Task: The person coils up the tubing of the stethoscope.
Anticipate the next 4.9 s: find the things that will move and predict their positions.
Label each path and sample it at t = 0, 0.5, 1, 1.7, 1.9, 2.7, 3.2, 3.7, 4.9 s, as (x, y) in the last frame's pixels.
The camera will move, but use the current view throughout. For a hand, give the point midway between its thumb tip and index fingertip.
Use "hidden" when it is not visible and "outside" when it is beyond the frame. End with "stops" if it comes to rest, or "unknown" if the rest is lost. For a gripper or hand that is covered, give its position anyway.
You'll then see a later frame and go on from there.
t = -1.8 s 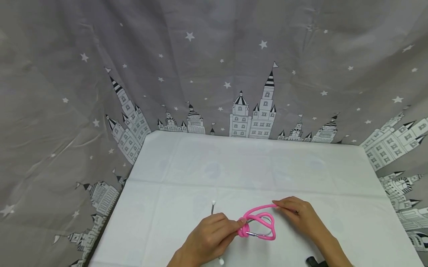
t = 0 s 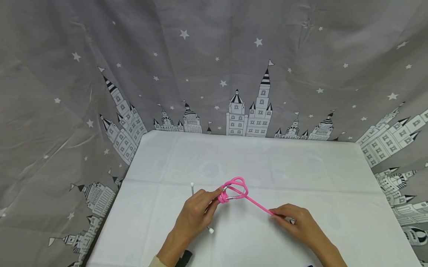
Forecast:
pink stethoscope: (227, 194) (225, 191) (224, 189) (227, 196) (231, 201) (245, 219) (253, 232) (256, 235) (256, 238)
left hand: (213, 196) (211, 193) (209, 190) (212, 196) (216, 200) (233, 217) (239, 231) (243, 235) (245, 237)
right hand: (264, 216) (257, 223) (249, 231) (241, 232) (242, 228) (244, 210) (246, 205) (248, 203) (252, 207)

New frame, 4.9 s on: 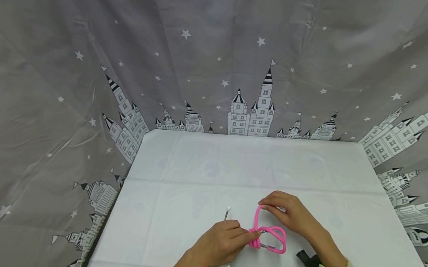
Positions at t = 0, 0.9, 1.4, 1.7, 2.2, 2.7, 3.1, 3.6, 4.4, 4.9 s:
pink stethoscope: (258, 238) (256, 236) (246, 218) (242, 211) (237, 201) (235, 200) (238, 205) (238, 207) (245, 217) (247, 217)
left hand: (247, 236) (243, 236) (233, 216) (229, 209) (222, 200) (221, 201) (223, 206) (224, 207) (235, 218) (236, 220)
right hand: (254, 206) (272, 206) (264, 214) (257, 220) (245, 227) (243, 225) (240, 223) (237, 229) (247, 209) (248, 215)

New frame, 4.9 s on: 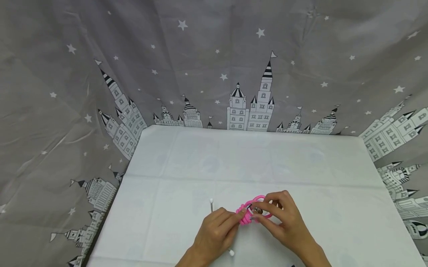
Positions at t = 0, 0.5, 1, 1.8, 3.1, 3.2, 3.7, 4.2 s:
right hand: (247, 212) (248, 208) (247, 204) (249, 211) (252, 209) (251, 210) (253, 203) (255, 204)

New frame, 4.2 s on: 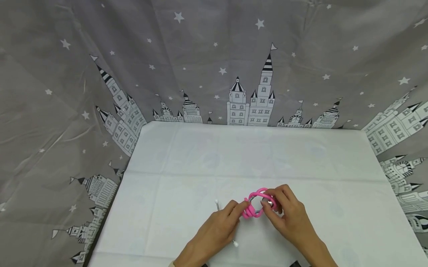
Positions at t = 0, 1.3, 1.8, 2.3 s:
left hand: (234, 211) (232, 207) (231, 199) (235, 195)

